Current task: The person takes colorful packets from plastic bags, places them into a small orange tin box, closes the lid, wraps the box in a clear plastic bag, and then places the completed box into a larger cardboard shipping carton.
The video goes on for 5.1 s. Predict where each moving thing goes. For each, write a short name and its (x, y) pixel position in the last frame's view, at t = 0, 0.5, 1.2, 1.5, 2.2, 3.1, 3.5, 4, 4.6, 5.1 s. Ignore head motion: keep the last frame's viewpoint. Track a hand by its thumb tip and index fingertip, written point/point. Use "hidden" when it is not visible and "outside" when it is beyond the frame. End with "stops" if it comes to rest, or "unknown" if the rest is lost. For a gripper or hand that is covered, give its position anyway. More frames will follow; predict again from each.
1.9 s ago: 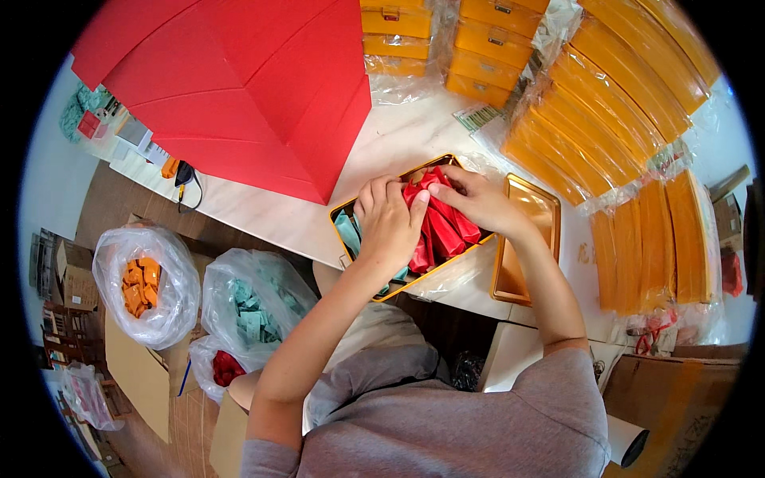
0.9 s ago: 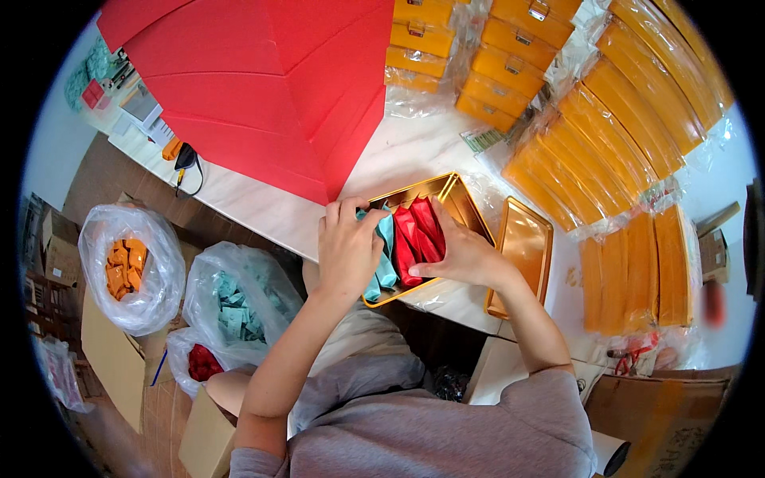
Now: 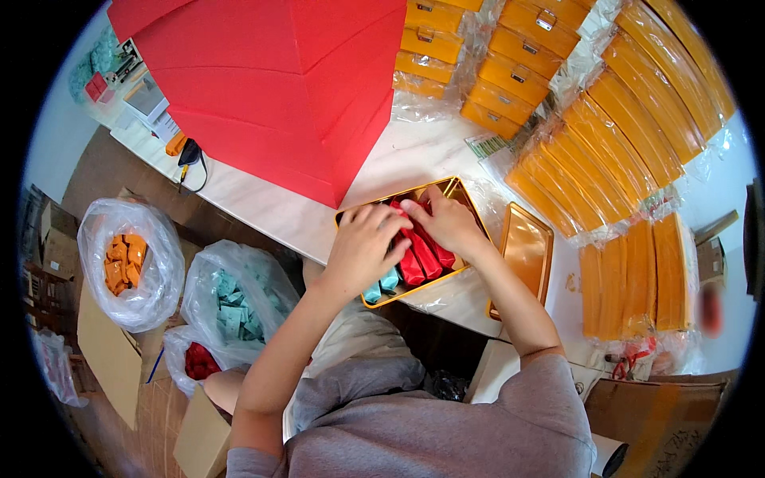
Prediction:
bunch of red packets: (420, 249) (420, 248) (425, 246) (431, 239) (399, 230) stops
bunch of orange packets: hidden hidden hidden hidden hidden (128, 247) (160, 297) (182, 318) (179, 315) (170, 334)
left hand: (398, 242)/(403, 228) (398, 248)/(410, 219) (412, 237)/(410, 214) (393, 231)/(395, 215) (122, 448)/(126, 445) (204, 375)/(202, 370) (178, 348)/(181, 344) (188, 318)/(176, 315) (195, 309)/(170, 310) (174, 327)/(162, 332)
right hand: (403, 209)/(427, 200) (411, 201)/(433, 213) (432, 226)/(436, 227) (448, 215)/(452, 212) (201, 307)/(196, 307) (135, 254)/(121, 237) (148, 275)/(149, 298) (160, 312)/(148, 297) (166, 303)/(164, 302) (152, 289)/(153, 287)

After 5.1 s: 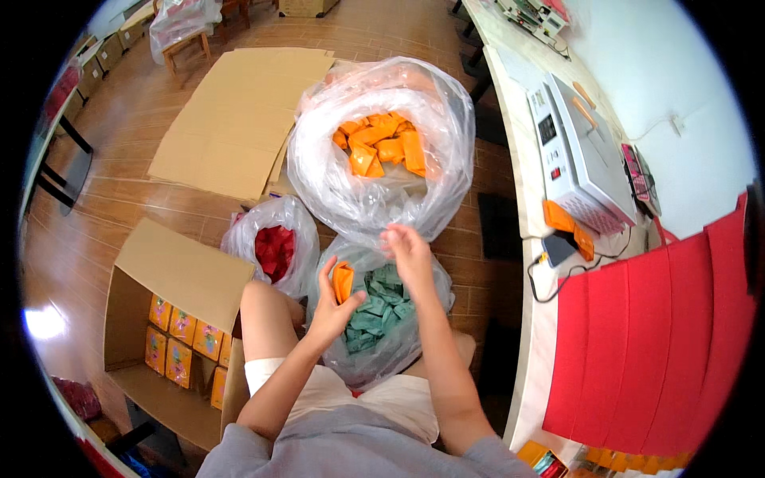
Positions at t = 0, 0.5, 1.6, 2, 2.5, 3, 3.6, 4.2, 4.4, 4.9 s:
bunch of orange packets: (343, 282) (306, 283) (354, 293) (362, 310) (350, 315) (351, 317) (321, 309) (330, 292) (305, 275) (310, 271)
left hand: (362, 295)/(333, 259) (321, 290)/(305, 267) (369, 274)/(357, 269) (379, 296)/(371, 290) (373, 327)/(355, 288) (327, 315)/(337, 281) (300, 290)/(327, 303) (331, 275)/(345, 271) (306, 259)/(309, 258) (313, 254)/(305, 246)
right hand: (389, 234)/(387, 228) (365, 169)/(377, 150) (370, 347)/(376, 342) (366, 366)/(370, 353) (365, 370)/(369, 362) (373, 342)/(387, 322) (352, 353)/(361, 351) (348, 295)/(351, 300) (371, 210)/(379, 209) (390, 173)/(395, 177)

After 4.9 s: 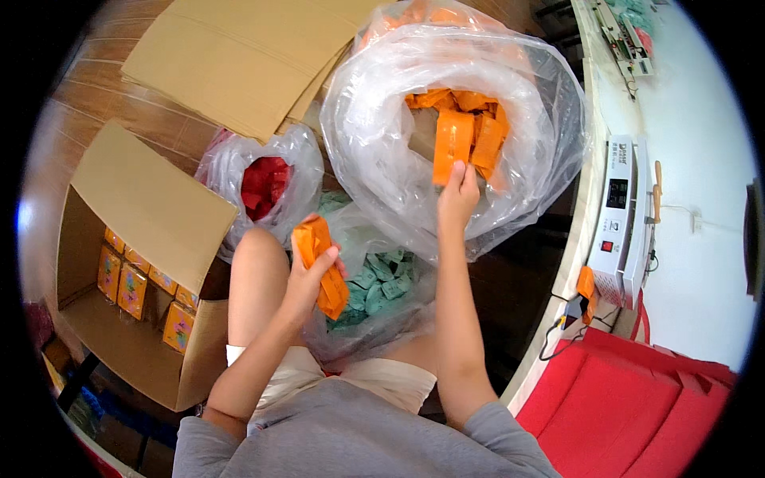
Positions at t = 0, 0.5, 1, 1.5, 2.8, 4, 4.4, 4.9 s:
bunch of orange packets: (322, 265) (373, 268) (348, 283) (340, 270) (332, 249) (348, 422) (351, 426) (365, 403)
single orange packet: hidden hidden hidden hidden (460, 180) (367, 431) (381, 451) (385, 424)
left hand: (332, 248)/(318, 223) (398, 260)/(367, 207) (366, 272)/(351, 230) (360, 251)/(344, 226) (344, 234)/(339, 216) (352, 452)/(382, 412) (348, 439)/(378, 414) (376, 419)/(374, 378)
right hand: (455, 161)/(454, 162) (414, 265)/(392, 278) (492, 185)/(483, 187) (480, 156)/(484, 164) (466, 190)/(448, 190) (380, 405)/(365, 410) (397, 435)/(378, 434) (395, 419)/(380, 414)

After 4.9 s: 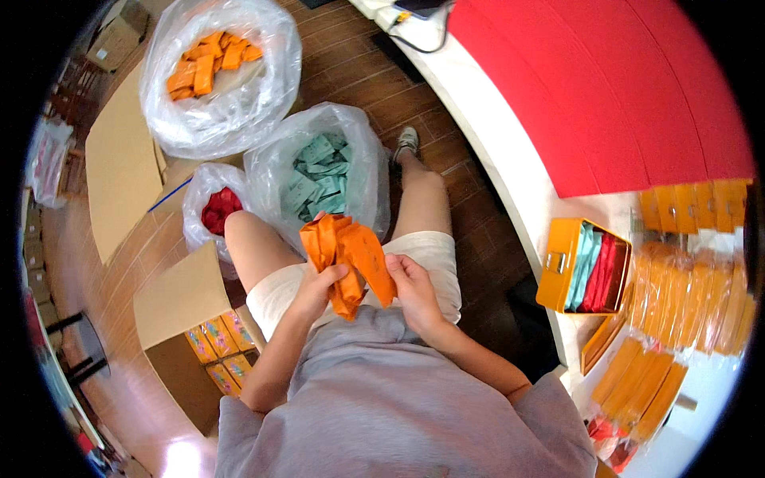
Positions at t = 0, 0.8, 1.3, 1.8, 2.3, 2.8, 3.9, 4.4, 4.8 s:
bunch of orange packets: (337, 261) (359, 250) (519, 262) (648, 285) (623, 259) (597, 265) (620, 278) stops
single orange packet: (373, 265) (551, 316) (641, 337) (627, 361) (627, 361) (627, 361) (604, 356) (580, 289) (338, 222)
left hand: (343, 264)/(334, 234) (383, 272)/(340, 205) (558, 304)/(553, 251) (662, 309)/(678, 252) (639, 275)/(648, 224) (628, 260)/(620, 229) (573, 253)/(577, 249) (513, 282)/(523, 243) (316, 206)/(354, 203)
right hand: (391, 254)/(379, 263) (384, 253)/(392, 228) (632, 326)/(653, 313) (671, 303)/(679, 280) (660, 267)/(656, 242) (631, 260)/(626, 242) (593, 350)/(611, 346) (555, 301)/(599, 271) (361, 293)/(362, 273)

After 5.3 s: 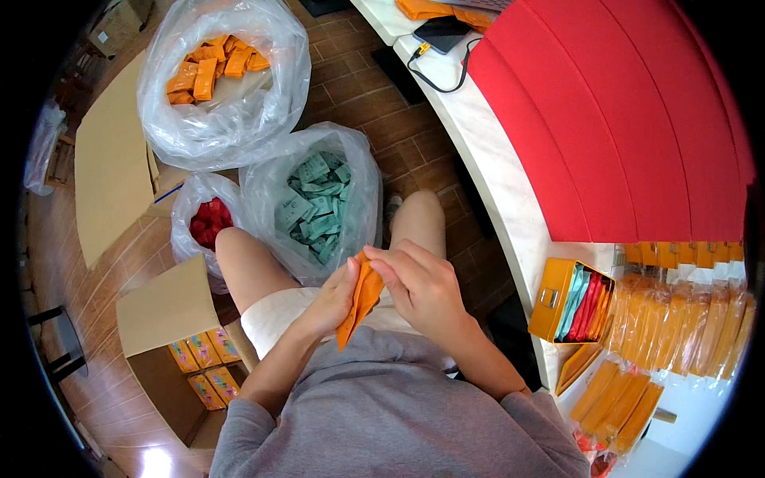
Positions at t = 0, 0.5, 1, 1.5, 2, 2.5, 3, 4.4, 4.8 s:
single orange packet: (361, 298) (359, 230) (309, 239) (296, 253) (287, 261) (305, 252) (299, 253) (312, 275) (381, 251)
left hand: (351, 258)/(378, 263) (283, 237)/(300, 199) (275, 208)/(301, 228) (251, 222)/(288, 244) (237, 222)/(270, 244) (284, 217)/(309, 250) (267, 211)/(293, 235) (247, 238)/(287, 260) (354, 213)/(378, 226)
right hand: (373, 267)/(373, 246) (380, 252)/(391, 232) (343, 281)/(352, 279) (339, 286)/(352, 288) (328, 280)/(344, 291) (330, 276)/(343, 280) (324, 291)/(340, 289) (334, 283)/(341, 291) (376, 274)/(394, 264)

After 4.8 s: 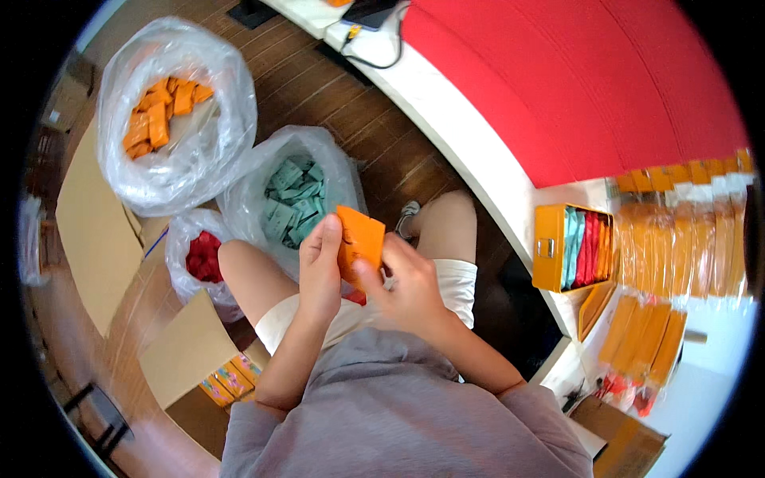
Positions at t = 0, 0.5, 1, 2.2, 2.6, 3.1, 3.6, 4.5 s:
single orange packet: (360, 245) (474, 278) (564, 285) (621, 309) (620, 302) (615, 304) (604, 305) (582, 302)
left hand: (323, 216)/(351, 221) (459, 282)/(478, 253) (559, 286)/(559, 254) (591, 259)/(601, 251) (595, 240)/(597, 241) (593, 260)/(598, 258) (626, 221)/(623, 220) (600, 212)/(604, 219)
right hand: (360, 270)/(375, 254) (497, 297)/(509, 286) (564, 309)/(574, 303) (638, 303)/(635, 301) (638, 298)/(633, 297) (637, 295)/(629, 293) (628, 288)/(623, 286) (603, 273)/(598, 275)

